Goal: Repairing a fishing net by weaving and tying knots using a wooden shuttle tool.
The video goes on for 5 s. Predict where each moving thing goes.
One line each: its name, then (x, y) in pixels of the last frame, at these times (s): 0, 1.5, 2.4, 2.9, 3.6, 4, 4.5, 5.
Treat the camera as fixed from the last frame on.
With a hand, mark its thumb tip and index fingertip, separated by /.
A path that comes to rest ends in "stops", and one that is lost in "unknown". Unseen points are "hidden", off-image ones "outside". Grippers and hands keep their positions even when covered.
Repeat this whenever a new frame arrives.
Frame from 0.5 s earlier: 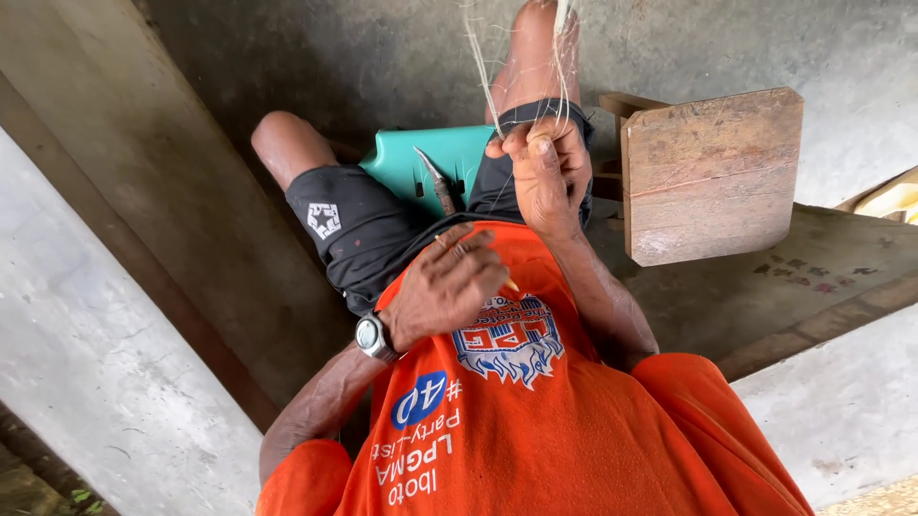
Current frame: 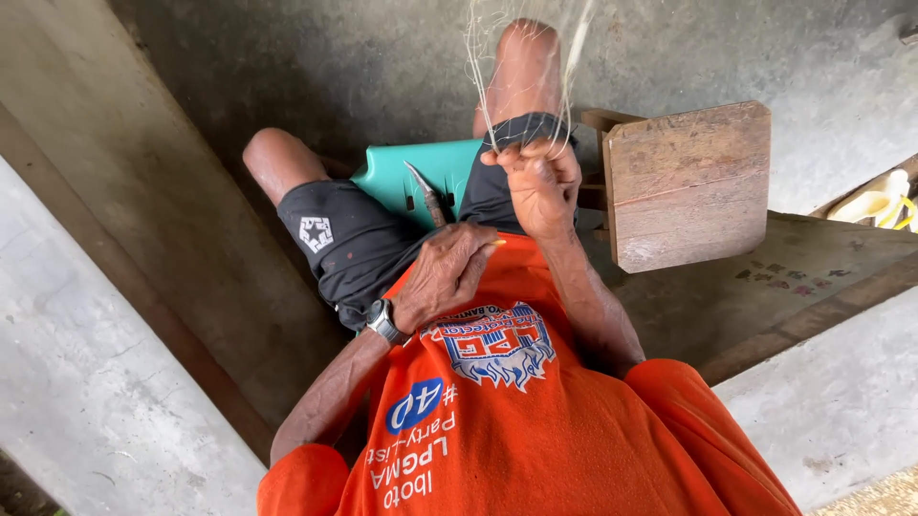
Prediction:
wooden netting shuttle: (480, 247) (551, 288) (496, 181) (501, 165) (507, 278) (546, 307) (485, 228) (500, 148)
white fishing net: (525, 89) (537, 69) (557, 70) (535, 79) (523, 81) (541, 99) (546, 98) (533, 76)
left hand: (492, 247)/(506, 242) (558, 309)/(579, 313) (553, 167)/(560, 165) (551, 173)/(555, 174) (520, 285)/(538, 276) (555, 304)/(581, 299) (524, 227)/(540, 217) (567, 173)/(569, 169)
right hand: (539, 163)/(531, 152) (546, 143)/(532, 144) (567, 163)/(551, 166) (544, 175)/(536, 179) (539, 173)/(529, 167) (510, 206)/(518, 194) (553, 185)/(545, 188) (542, 192)/(535, 188)

